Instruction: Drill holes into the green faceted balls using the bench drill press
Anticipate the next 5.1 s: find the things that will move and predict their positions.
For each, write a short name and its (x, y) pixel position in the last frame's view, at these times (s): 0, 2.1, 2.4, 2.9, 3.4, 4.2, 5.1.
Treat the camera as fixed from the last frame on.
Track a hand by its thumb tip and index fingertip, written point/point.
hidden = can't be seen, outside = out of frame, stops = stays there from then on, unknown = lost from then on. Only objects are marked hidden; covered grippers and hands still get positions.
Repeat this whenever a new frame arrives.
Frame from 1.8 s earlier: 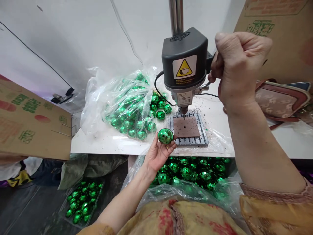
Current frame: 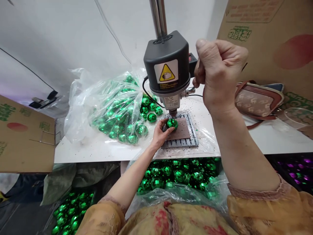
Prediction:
green faceted ball: (172, 124) (176, 125) (174, 125) (170, 154) hidden hidden hidden
green faceted ball: (152, 117) (152, 117) (152, 117) (152, 117) (152, 117) (164, 122) (175, 126)
left hand: (174, 127)/(169, 119) (181, 128)/(173, 121) (179, 127)/(171, 121) (175, 157)/(171, 148) (166, 171)/(168, 162) (166, 120)/(164, 115) (179, 130)/(174, 120)
right hand: (197, 40)/(201, 71) (201, 75)/(207, 102) (194, 41)/(197, 60) unknown

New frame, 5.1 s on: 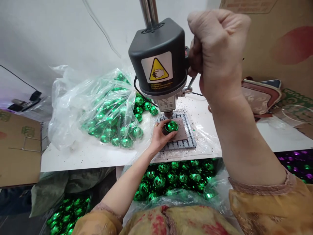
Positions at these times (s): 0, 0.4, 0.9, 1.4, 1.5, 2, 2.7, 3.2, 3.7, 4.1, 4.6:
drill press feed lever: (192, 81) (191, 91) (190, 91) (192, 94) (192, 94) (191, 90) (189, 90) (190, 89) (192, 89) stops
green faceted ball: (154, 111) (154, 111) (154, 111) (154, 111) (154, 111) (154, 111) (154, 111) (152, 116) (167, 124) (171, 125) (172, 127)
left hand: (176, 131)/(170, 120) (176, 131)/(169, 121) (176, 131)/(170, 121) (176, 131)/(170, 121) (176, 131)/(170, 121) (175, 131)/(168, 123) (156, 126)/(159, 122) (153, 112)/(151, 110) (172, 129)/(164, 119) (175, 130)/(168, 120) (176, 130)/(169, 121)
right hand: (191, 18)/(195, 48) (200, 66)/(208, 102) (201, 90)/(207, 115) (196, 103)/(213, 120) (195, 106)/(213, 121) (194, 53)/(204, 89) (194, 41)/(205, 76) (194, 41)/(206, 78) (198, 36)/(211, 80) (202, 38)/(212, 82) (200, 48)/(209, 89)

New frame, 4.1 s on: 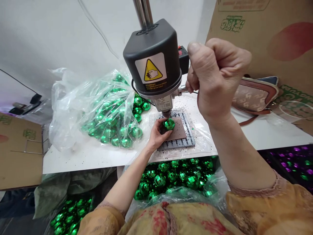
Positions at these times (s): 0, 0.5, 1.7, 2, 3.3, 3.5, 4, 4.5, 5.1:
green faceted ball: (169, 125) (170, 126) (169, 125) (173, 138) hidden hidden hidden hidden hidden
green faceted ball: (146, 106) (146, 106) (146, 106) (146, 106) (148, 110) (155, 119) (167, 124) (171, 126) (171, 126)
left hand: (173, 130)/(166, 120) (175, 129)/(168, 121) (175, 130)/(168, 120) (180, 143)/(171, 135) (148, 106)/(146, 106) (153, 116)/(151, 114) (170, 127)/(164, 119) (176, 130)/(169, 121) (176, 130)/(169, 121)
right hand: (189, 41)/(204, 81) (189, 50)/(203, 88) (194, 85)/(204, 111) (185, 42)/(203, 78) (189, 52)/(202, 88) (191, 51)/(202, 87) (194, 53)/(201, 90) (192, 54)/(202, 91) (196, 89)/(206, 112)

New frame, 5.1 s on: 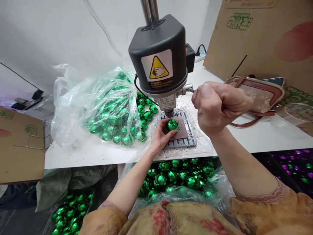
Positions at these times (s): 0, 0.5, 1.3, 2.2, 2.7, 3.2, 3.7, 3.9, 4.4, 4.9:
green faceted ball: hidden hidden hidden (166, 122) (171, 124) (172, 125) (173, 126) (173, 125) (170, 129) hidden
left hand: (178, 130)/(171, 120) (178, 130)/(170, 120) (195, 173)/(196, 165) (165, 121)/(164, 115) (174, 127)/(169, 118) (176, 128)/(171, 119) (176, 128)/(171, 119) (176, 128)/(171, 119) (177, 132)/(167, 125) (211, 191)/(211, 173)
right hand: (202, 89)/(211, 113) (196, 107)/(210, 122) (196, 41)/(212, 79) (206, 47)/(212, 83) (205, 46)/(211, 83) (205, 72)/(212, 102) (201, 94)/(205, 115) (198, 102)/(208, 120) (196, 42)/(209, 79) (191, 39)/(211, 75)

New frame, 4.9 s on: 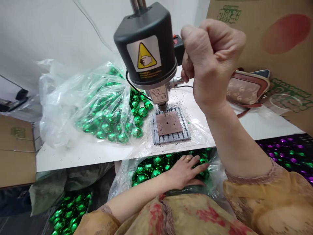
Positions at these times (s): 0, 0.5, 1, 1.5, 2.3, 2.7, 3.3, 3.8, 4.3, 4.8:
drill press feed lever: (182, 80) (180, 79) (179, 79) (181, 78) (181, 79) (180, 81) (181, 84) (182, 86) (181, 81) (182, 81)
green faceted ball: hidden hidden (153, 115) (156, 115) (167, 120) (167, 121) (167, 121) (167, 121) (171, 133) hidden
left hand: (204, 180)/(205, 163) (148, 112)/(146, 107) (156, 113)/(153, 108) (154, 112)/(154, 108) (168, 123)/(164, 113) (170, 125)/(165, 114) (170, 126)/(165, 115) (170, 126)/(165, 115) (178, 138)/(169, 130) (194, 166)/(192, 165)
right hand: (176, 25)/(198, 64) (180, 23)/(196, 68) (180, 24)/(197, 71) (184, 26)/(200, 70) (185, 28)/(200, 72) (186, 40)/(199, 82) (190, 83)/(200, 106) (187, 97)/(200, 113) (181, 25)/(199, 64) (182, 27)/(203, 65)

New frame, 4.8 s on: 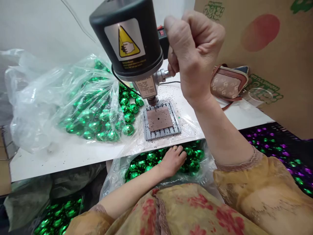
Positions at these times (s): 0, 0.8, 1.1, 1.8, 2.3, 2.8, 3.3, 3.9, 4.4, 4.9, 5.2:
green faceted ball: hidden (138, 109) (142, 115) (150, 111) (156, 114) (158, 116) (159, 116) (159, 117) (158, 116) hidden hidden
left hand: (186, 159)/(184, 159) (139, 105)/(138, 101) (137, 106)/(142, 108) (149, 111)/(142, 108) (159, 119)/(153, 110) (163, 121)/(155, 112) (162, 121)/(155, 112) (162, 121)/(155, 112) (163, 120)/(156, 112) (177, 175)/(177, 162) (141, 121)/(146, 118)
right hand: (165, 15)/(187, 56) (159, 8)/(181, 66) (162, 12)/(182, 65) (163, 17)/(182, 67) (165, 18)/(184, 68) (167, 19)/(183, 67) (174, 62)/(190, 91) (175, 81)/(187, 102) (174, 77)/(185, 99) (165, 18)/(186, 56) (162, 13)/(184, 66)

